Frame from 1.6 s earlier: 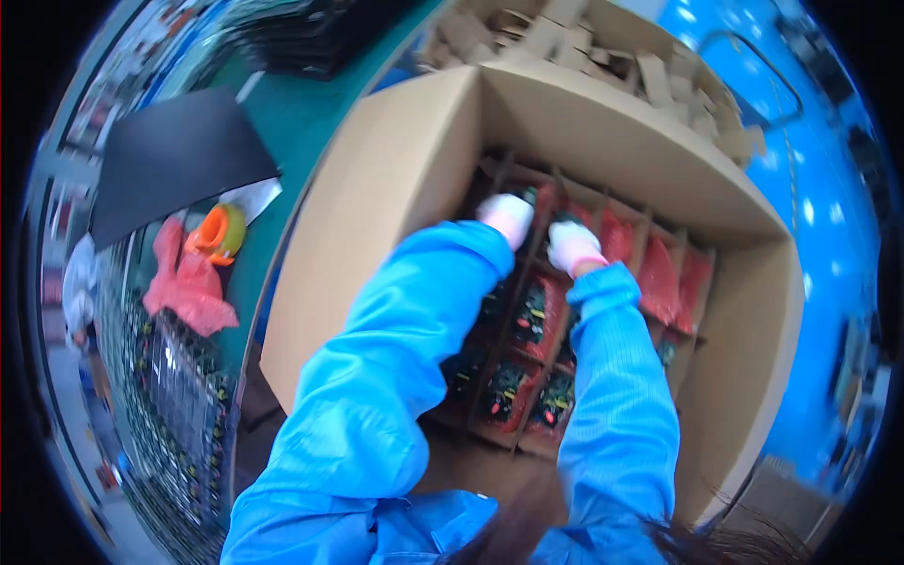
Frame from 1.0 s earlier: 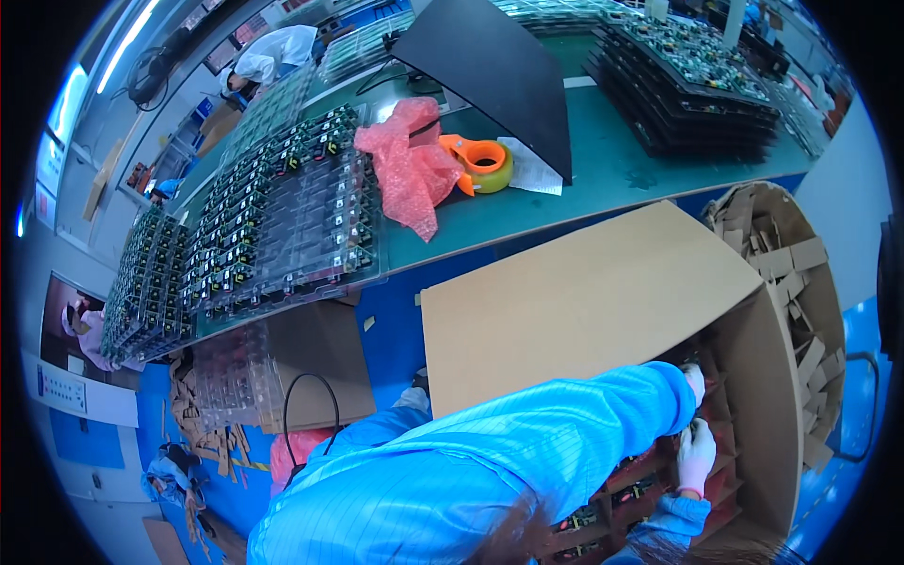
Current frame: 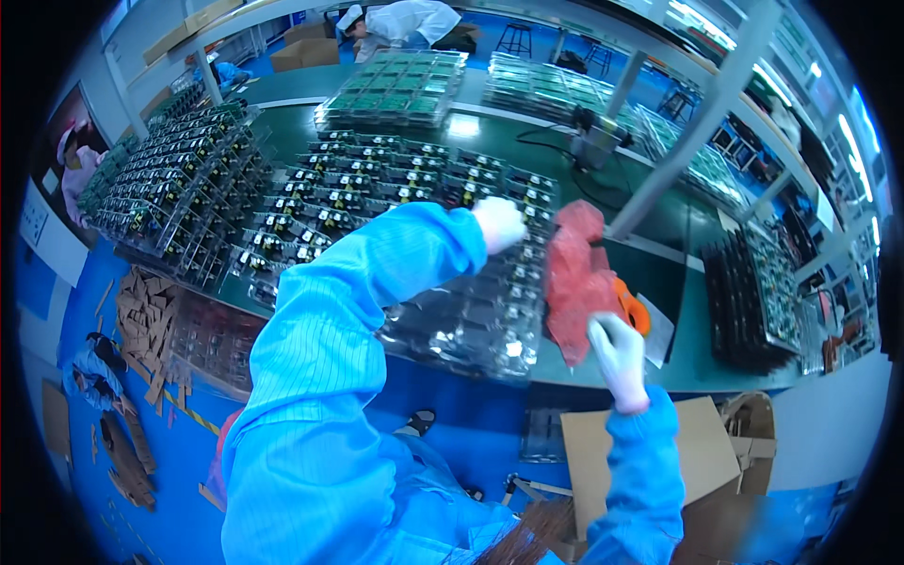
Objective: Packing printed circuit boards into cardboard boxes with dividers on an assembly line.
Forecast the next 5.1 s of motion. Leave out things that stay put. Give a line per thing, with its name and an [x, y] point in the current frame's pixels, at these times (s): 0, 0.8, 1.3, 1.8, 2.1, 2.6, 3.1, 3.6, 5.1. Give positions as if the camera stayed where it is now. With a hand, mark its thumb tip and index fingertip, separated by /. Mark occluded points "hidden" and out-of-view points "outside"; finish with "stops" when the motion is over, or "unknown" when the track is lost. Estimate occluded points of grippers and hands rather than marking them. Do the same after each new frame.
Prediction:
green circuit board: hidden [466, 191] [559, 212] [716, 550] [674, 564] [656, 560] hidden hidden hidden
green circuit board: hidden [525, 212] [622, 248] outside outside outside hidden hidden hidden
left hand: [506, 237]/[506, 234] [461, 217]/[462, 214] [513, 222]/[525, 224] [698, 533]/[706, 533] [661, 552]/[665, 552] outside/[637, 559] outside [552, 401]/[564, 393] [324, 316]/[340, 311]
right hand: [593, 328]/[590, 322] [511, 216]/[521, 223] [609, 276]/[610, 273] outside outside outside outside [695, 445]/[696, 436] [585, 239]/[591, 238]

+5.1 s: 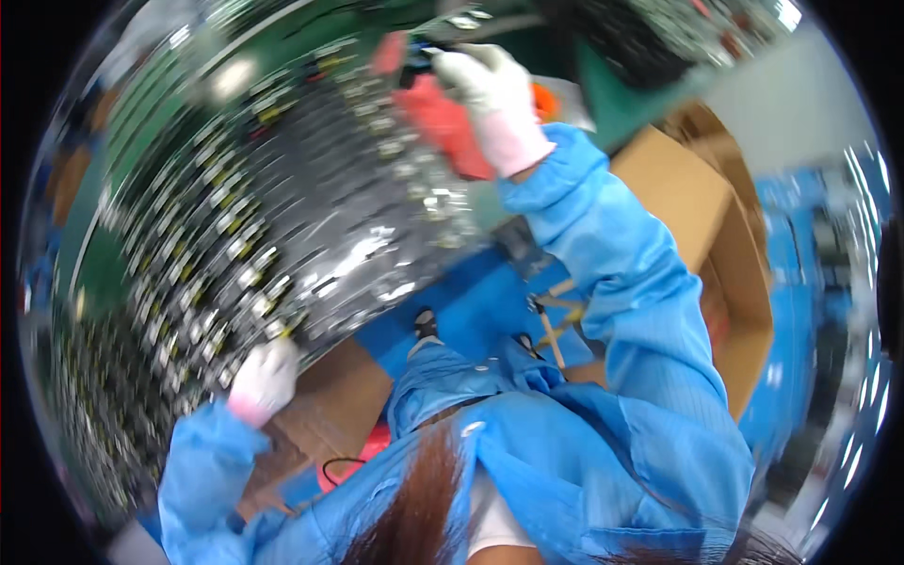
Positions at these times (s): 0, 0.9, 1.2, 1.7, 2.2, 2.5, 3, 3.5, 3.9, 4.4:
green circuit board: [424, 56] [736, 344] [719, 330] [709, 333] [716, 336] stops
green circuit board: [282, 328] [552, 173] [642, 188] [624, 204] [608, 203] [509, 224] [405, 210] [374, 201] stops
left hand: [285, 367]/[290, 346] [492, 229]/[544, 189] [614, 237]/[649, 204] [608, 265]/[633, 222] [574, 262]/[603, 222] [475, 272]/[483, 228] [391, 241]/[382, 214] [368, 292]/[352, 275] [379, 443]/[376, 441] [372, 433]/[357, 433]
right hand: [455, 63]/[457, 57] [734, 355]/[735, 350] [717, 341]/[716, 336] [704, 341]/[705, 337] [720, 339]/[722, 333] [722, 352]/[721, 347] [690, 285]/[689, 270] [544, 368]/[544, 355] [509, 443]/[504, 434] [391, 413]/[393, 403]

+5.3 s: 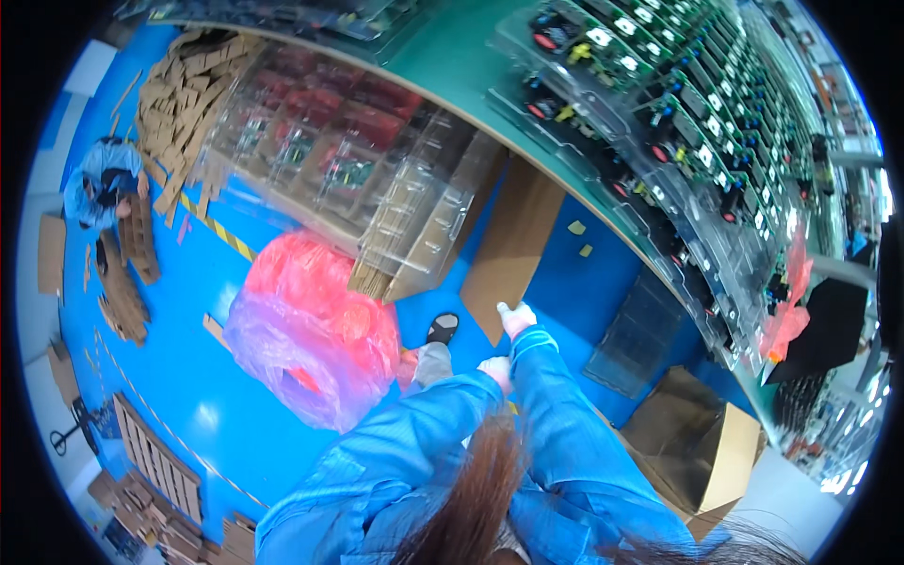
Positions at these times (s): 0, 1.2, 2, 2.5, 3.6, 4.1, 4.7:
flat cardboard sheet: [511, 247] hidden outside outside outside outside outside
left hand: [516, 370]/[508, 371] [644, 406]/[632, 375] [711, 563]/[705, 553] [732, 550]/[723, 547] outside unknown
right hand: [508, 305]/[519, 308] outside outside outside outside outside outside

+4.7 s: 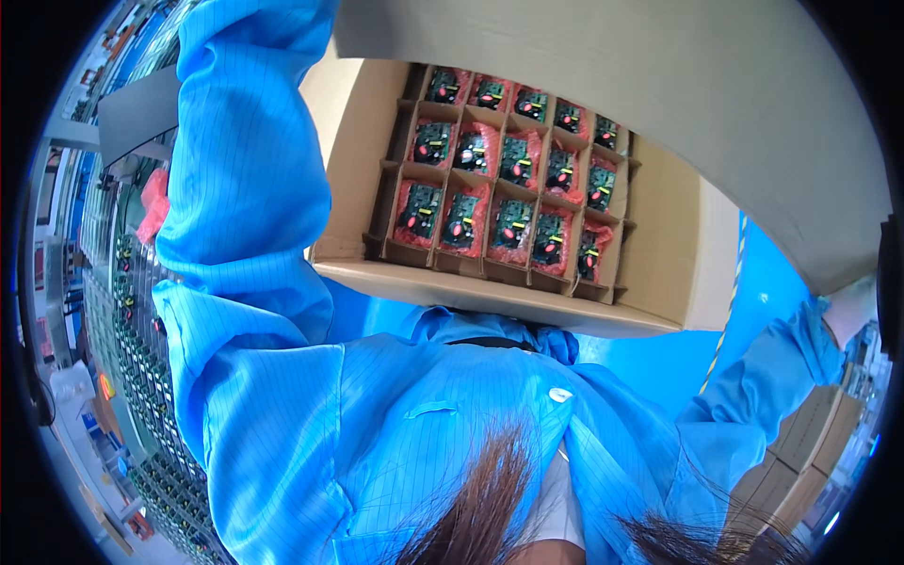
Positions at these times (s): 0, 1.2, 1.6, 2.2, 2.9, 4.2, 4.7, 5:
flat cardboard sheet: [664, 64] [680, 131] hidden hidden [597, 157] [514, 167] [524, 154] [532, 160]
flat cardboard sheet: hidden hidden [644, 92] outside [143, 107] [168, 120] stops
right hand: [821, 255]/[812, 249] [819, 280]/[806, 262] [772, 170]/[763, 144] [656, 81]/[684, 39] [763, 239]/[754, 220] [663, 204]/[674, 198] [621, 201]/[625, 164] [600, 189]/[604, 159]

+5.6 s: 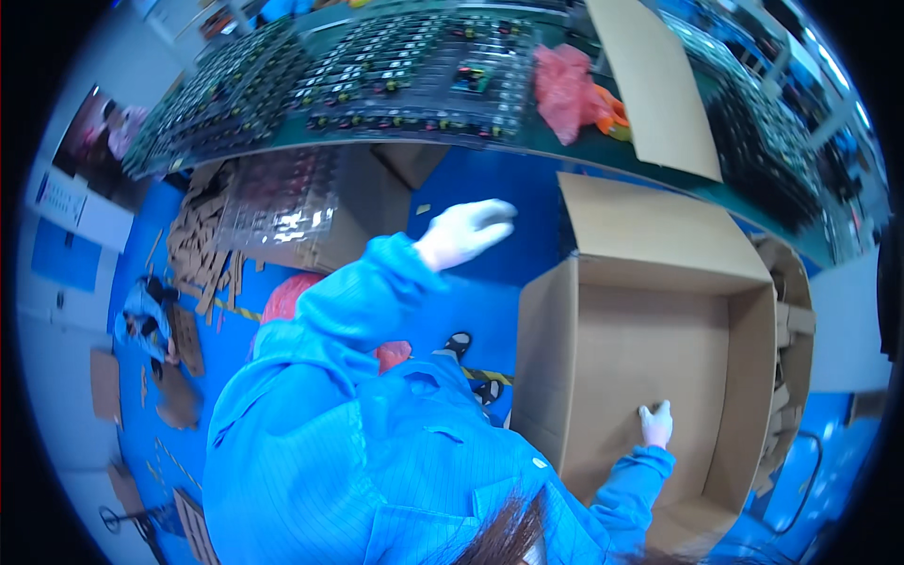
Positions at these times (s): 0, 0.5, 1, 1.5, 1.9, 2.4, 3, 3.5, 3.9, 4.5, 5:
left hand: [505, 228]/[507, 214] [337, 303]/[335, 295] [292, 389]/[296, 390] [413, 466]/[420, 462] [374, 528]/[382, 527] [152, 550]/[148, 543] [124, 524]/[126, 524] [121, 486]/[122, 478] [146, 462]/[151, 461] [152, 448]/[154, 448] [166, 437]/[170, 437]
right hand: [644, 410]/[656, 408] [630, 214]/[633, 197] [368, 281]/[369, 275] [325, 274]/[331, 270] [309, 406]/[314, 400] [166, 486]/[169, 489] [94, 471]/[95, 467] [140, 437]/[145, 437] [171, 419]/[176, 417] [156, 400]/[159, 394] [158, 378]/[161, 376]

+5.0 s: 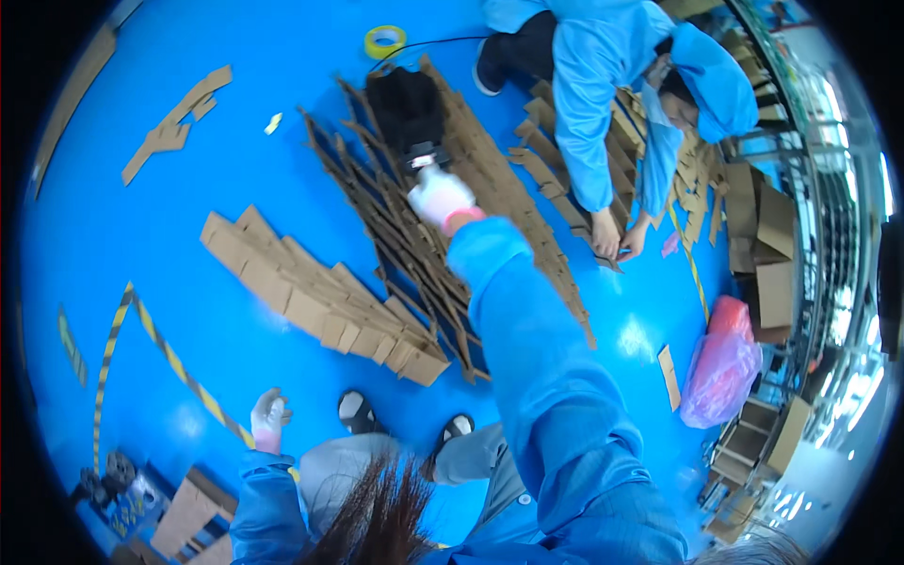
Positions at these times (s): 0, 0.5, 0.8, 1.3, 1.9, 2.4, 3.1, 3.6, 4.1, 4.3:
bundle of folded cardboard dividers: [322, 301] [298, 290] [310, 297] [315, 309] [318, 319] [316, 314] [299, 297] [351, 301] [840, 454] hidden
left hand: [279, 399]/[277, 389] [312, 328]/[313, 328] [315, 330]/[326, 329] [328, 346]/[317, 338] [333, 335]/[328, 326] [311, 320]/[325, 309] [307, 305]/[306, 285] [335, 339]/[321, 273] unknown
right hand: [419, 193]/[425, 189] [355, 312]/[369, 292] [351, 311]/[367, 308] [352, 334]/[353, 331] [351, 337]/[355, 324] [347, 343]/[350, 319] [335, 330]/[340, 289] [429, 400]/[419, 279] unknown

